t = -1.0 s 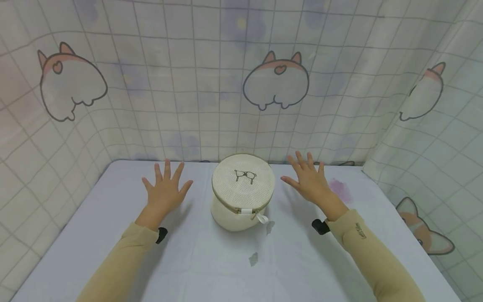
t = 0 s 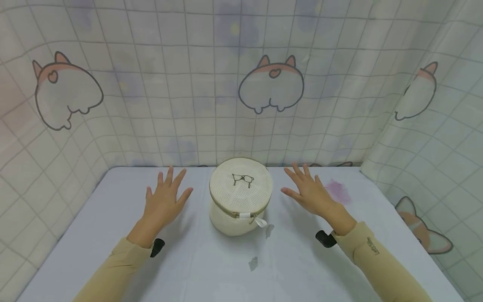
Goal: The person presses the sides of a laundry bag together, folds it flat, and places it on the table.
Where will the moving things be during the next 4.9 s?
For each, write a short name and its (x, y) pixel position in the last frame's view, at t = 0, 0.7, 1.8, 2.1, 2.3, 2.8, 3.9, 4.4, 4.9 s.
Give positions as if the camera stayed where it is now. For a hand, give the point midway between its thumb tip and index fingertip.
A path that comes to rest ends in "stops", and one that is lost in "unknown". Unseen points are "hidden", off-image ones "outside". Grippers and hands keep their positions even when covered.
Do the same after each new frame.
left hand: (191, 178) (197, 181) (207, 176) (208, 175) (210, 175) stops

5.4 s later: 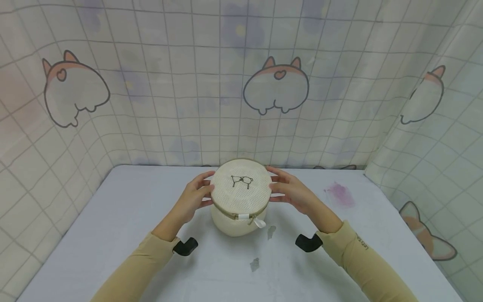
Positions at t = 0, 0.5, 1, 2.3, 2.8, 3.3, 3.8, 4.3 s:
cream round mesh laundry bag: (241, 196) (240, 197) (240, 198) (238, 200) (237, 201) (236, 202) stops
left hand: (215, 178) (215, 178) (215, 180) (214, 184) (214, 185) (214, 186) stops
right hand: (266, 177) (265, 177) (264, 179) (261, 185) (260, 185) (259, 187) stops

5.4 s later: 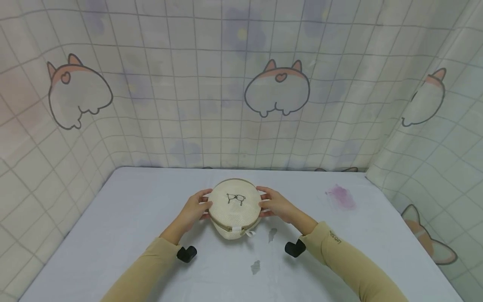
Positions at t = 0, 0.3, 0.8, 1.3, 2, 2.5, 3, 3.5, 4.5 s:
left hand: (213, 195) (213, 196) (214, 196) (215, 197) (215, 199) (215, 198) (215, 196) (219, 198) (228, 200)
right hand: (256, 194) (257, 195) (257, 196) (256, 197) (256, 199) (256, 198) (256, 198) (254, 199) (242, 202)

